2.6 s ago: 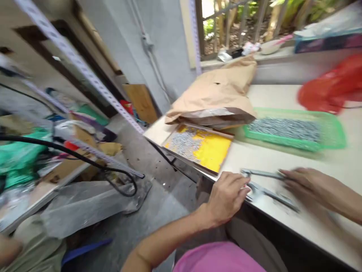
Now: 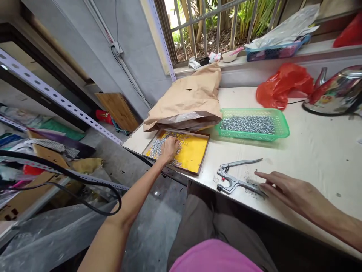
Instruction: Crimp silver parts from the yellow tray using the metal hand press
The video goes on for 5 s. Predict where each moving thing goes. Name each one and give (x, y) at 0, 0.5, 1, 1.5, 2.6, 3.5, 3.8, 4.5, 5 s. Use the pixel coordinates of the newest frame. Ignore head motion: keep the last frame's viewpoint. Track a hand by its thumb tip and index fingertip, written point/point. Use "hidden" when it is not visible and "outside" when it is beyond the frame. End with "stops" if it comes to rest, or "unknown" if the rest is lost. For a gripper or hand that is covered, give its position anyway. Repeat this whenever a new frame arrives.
metal hand press pliers: (234, 180) (232, 175) (241, 173) (241, 173) (241, 175) (255, 174) (257, 175) (236, 176) (237, 177)
small silver part: hidden hidden (222, 168) (231, 179) (232, 182) hidden hidden hidden hidden
left hand: (179, 140)/(178, 142) (185, 138)/(183, 138) (222, 165)/(219, 166) (234, 178)/(229, 182) (235, 183)/(229, 186) (254, 179)/(253, 170) (255, 176)/(253, 174) (273, 204)/(273, 192) (256, 204)/(253, 198)
right hand: (265, 184)/(254, 172) (245, 183)/(239, 183) (258, 179)/(254, 182) (259, 180)/(253, 181) (257, 185)/(247, 154) (261, 181)/(263, 173) (260, 176)/(262, 176) (243, 172)/(237, 174) (229, 155)/(228, 158)

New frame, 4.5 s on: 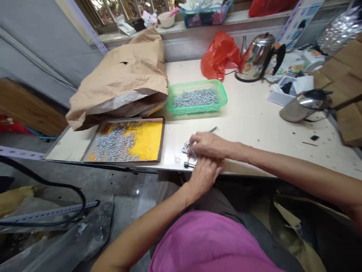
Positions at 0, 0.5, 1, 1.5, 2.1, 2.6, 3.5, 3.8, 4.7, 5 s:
metal hand press pliers: (193, 155) (193, 156) (195, 154) (197, 153) (198, 153) (199, 154) (198, 153) (206, 153) (196, 155) (197, 153)
small silver part: hidden hidden hidden (161, 135) (189, 159) (190, 162) (189, 162) hidden hidden hidden
left hand: (223, 169)/(222, 159) (211, 174)/(209, 169) (135, 134)/(133, 137) (159, 137)/(159, 140) (192, 157)/(187, 163) (192, 161)/(187, 167) (189, 159)/(186, 164) (209, 161)/(205, 147) (210, 156)/(207, 154) (207, 155)/(208, 153)
right hand: (197, 150)/(194, 153) (181, 138)/(181, 141) (205, 130)/(201, 128) (210, 156)/(206, 156) (212, 155)/(210, 157) (211, 160)/(207, 143) (211, 159)/(208, 143) (211, 158)/(206, 147) unknown

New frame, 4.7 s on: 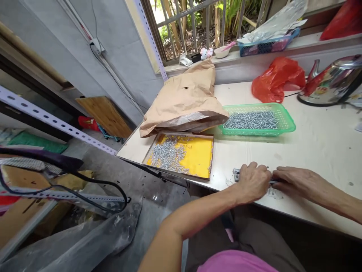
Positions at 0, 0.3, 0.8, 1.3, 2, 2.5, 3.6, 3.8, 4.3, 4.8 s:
left hand: (270, 182)/(265, 179) (266, 180)/(267, 179) (268, 177)/(266, 177) (277, 200)/(276, 185) (231, 177)/(230, 180) (251, 128)/(251, 126) (184, 145)/(183, 148) (189, 141)/(188, 143) (252, 177)/(241, 182) (251, 182)/(242, 186)

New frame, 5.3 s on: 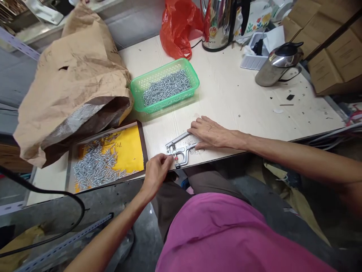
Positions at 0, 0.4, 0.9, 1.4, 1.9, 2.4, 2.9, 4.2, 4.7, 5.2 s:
metal hand press pliers: (183, 148) (191, 140) (190, 139) (178, 149) (176, 154) (176, 154) (181, 150) (182, 151) (182, 151) (189, 145)
small silver part: hidden hidden hidden hidden hidden hidden (167, 158) (174, 160) (174, 161) hidden
left hand: (176, 156)/(173, 162) (192, 147)/(191, 134) (192, 144)/(191, 136) (209, 158)/(204, 145) (128, 167)/(133, 165) (108, 149)/(113, 152) (168, 157)/(167, 161) (178, 161)/(173, 166) (178, 160)/(173, 166) (189, 153)/(189, 137)
right hand: (194, 147)/(192, 135) (197, 147)/(193, 135) (195, 142)/(194, 134) (185, 127)/(187, 129) (165, 161)/(166, 165) (180, 123)/(177, 124) (197, 150)/(197, 152) (194, 146)/(194, 144) (193, 152)/(187, 132) (195, 151)/(190, 137)

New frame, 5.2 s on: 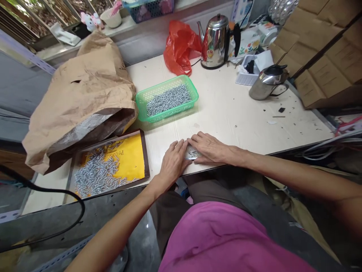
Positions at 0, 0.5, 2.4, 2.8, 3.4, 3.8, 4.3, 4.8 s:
metal hand press pliers: (189, 153) (189, 150) (180, 160) stops
small silver part: hidden hidden hidden (129, 156) (171, 165) (172, 168) stops
left hand: (190, 161)/(189, 146) (191, 153)/(190, 148) (115, 160)/(116, 164) (129, 158)/(131, 159) (172, 163)/(171, 168) (176, 166)/(171, 174) (176, 168)/(170, 177) (173, 168)/(169, 177)
right hand: (195, 159)/(190, 145) (194, 150)/(195, 148) unknown

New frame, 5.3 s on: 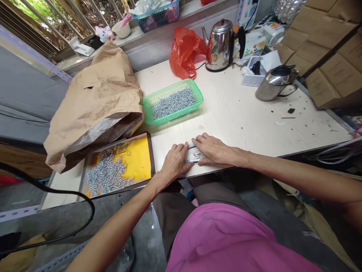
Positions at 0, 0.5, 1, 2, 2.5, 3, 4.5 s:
metal hand press pliers: (192, 154) (193, 155) (181, 159) (181, 165) (181, 165) (181, 165) (183, 160)
small silver part: hidden hidden hidden hidden hidden (137, 165) (175, 168)
left hand: (192, 162)/(191, 145) (192, 159)/(191, 153) (206, 169)/(205, 158) (126, 151)/(128, 150) (124, 157)/(129, 156) (138, 165)/(137, 164) (178, 167)/(174, 173)
right hand: (199, 163)/(194, 148) (197, 157)/(198, 152) (191, 135)/(191, 137) (177, 120)/(174, 115) (191, 155)/(188, 156) (146, 161)/(147, 160) (198, 159)/(199, 162)

